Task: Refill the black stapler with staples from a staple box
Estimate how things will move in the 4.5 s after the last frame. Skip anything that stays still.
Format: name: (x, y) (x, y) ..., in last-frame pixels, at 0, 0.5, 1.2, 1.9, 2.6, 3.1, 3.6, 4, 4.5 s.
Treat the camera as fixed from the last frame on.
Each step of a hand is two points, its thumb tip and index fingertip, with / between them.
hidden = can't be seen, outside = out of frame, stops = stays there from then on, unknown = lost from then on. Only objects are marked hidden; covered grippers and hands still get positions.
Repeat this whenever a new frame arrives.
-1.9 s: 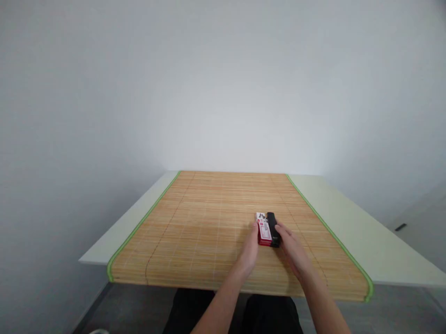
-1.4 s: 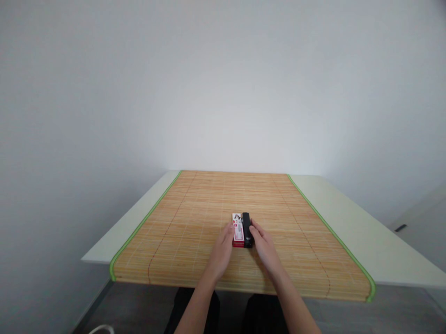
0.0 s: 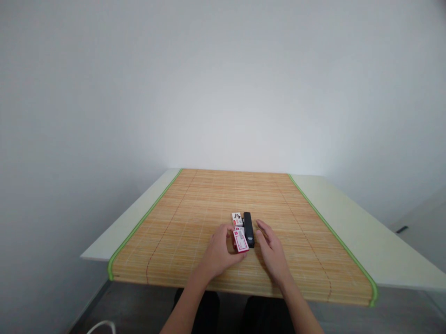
black stapler: (249, 229) (249, 229) (249, 229) (249, 229) (248, 228) (244, 226) (237, 226) (231, 225) (242, 226)
red staple box with white label: (240, 239) (241, 241) (223, 224) (211, 212) (207, 211) stops
small white box with black print: (237, 219) (237, 219) (237, 219) (237, 219) (230, 213) (221, 208) stops
right hand: (260, 232)/(257, 221) (256, 234)/(255, 222) (257, 233)/(256, 222) (255, 235)/(255, 223) (247, 239)/(252, 222) (249, 237)/(248, 227) (247, 231)/(241, 223) (227, 229)/(226, 221) (263, 215)/(261, 210)

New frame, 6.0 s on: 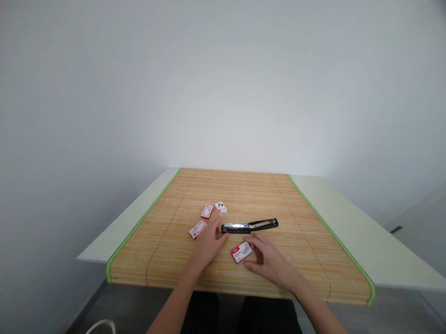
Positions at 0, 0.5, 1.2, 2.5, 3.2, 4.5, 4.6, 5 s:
left hand: (226, 234)/(225, 221) (235, 260)/(232, 248) (236, 261)/(234, 246) (230, 251)/(225, 229) (235, 258)/(227, 229) (235, 264)/(227, 228) stops
right hand: (247, 265)/(244, 241) (249, 260)/(249, 253) (248, 262)/(247, 247) (248, 245)/(246, 231) (232, 224)/(232, 226) (230, 255)/(231, 251) (231, 254)/(229, 250) (235, 253)/(233, 249)

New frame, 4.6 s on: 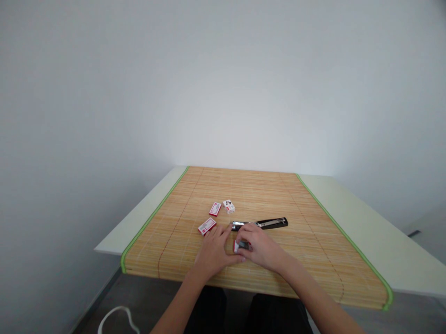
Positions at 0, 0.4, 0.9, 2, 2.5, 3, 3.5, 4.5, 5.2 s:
black stapler: (257, 225) (257, 225) (257, 225) (257, 225) (256, 225) (247, 224) (253, 225) stops
red and white staple box with stapler picture: (244, 248) (247, 248) (257, 249) (248, 249) (248, 249) (248, 249) (248, 249) (248, 249) (218, 230)
small white box with black print: (229, 206) (229, 206) (229, 206) (229, 206) (229, 206) (229, 206) (229, 206) (190, 205) (189, 203)
left hand: (245, 261)/(236, 226) (244, 260)/(235, 227) (233, 254)/(235, 244) (233, 237)/(233, 224) (236, 232)/(237, 227) (239, 232)/(235, 234) (227, 219)/(229, 211) (194, 209)/(196, 202) (238, 245)/(245, 242)
right hand: (240, 252)/(239, 247) (244, 251)/(243, 246) (270, 257)/(265, 246) (289, 231)/(288, 215) (279, 223)/(274, 217) (248, 228)/(242, 222) (257, 230)/(254, 224) stops

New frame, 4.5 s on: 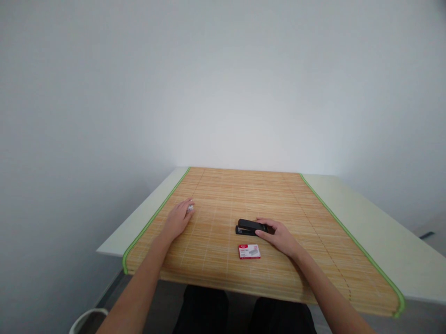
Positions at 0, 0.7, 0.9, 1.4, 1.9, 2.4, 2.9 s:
black stapler: (254, 227) (254, 227) (254, 227) (254, 227) (244, 231) (217, 218) (197, 214)
red and white staple box with stapler picture: (249, 251) (219, 232) (213, 229) (190, 215) stops
left hand: (195, 210)/(196, 203) (239, 247)/(246, 244) (216, 229)/(220, 225) (207, 223)/(209, 218) (249, 242)/(243, 224) (216, 226)/(214, 213) (197, 221)/(195, 209)
right hand: (259, 233)/(257, 223) (259, 232)/(257, 224) (260, 232)/(257, 224) (259, 232)/(258, 228) (250, 249)/(243, 228) stops

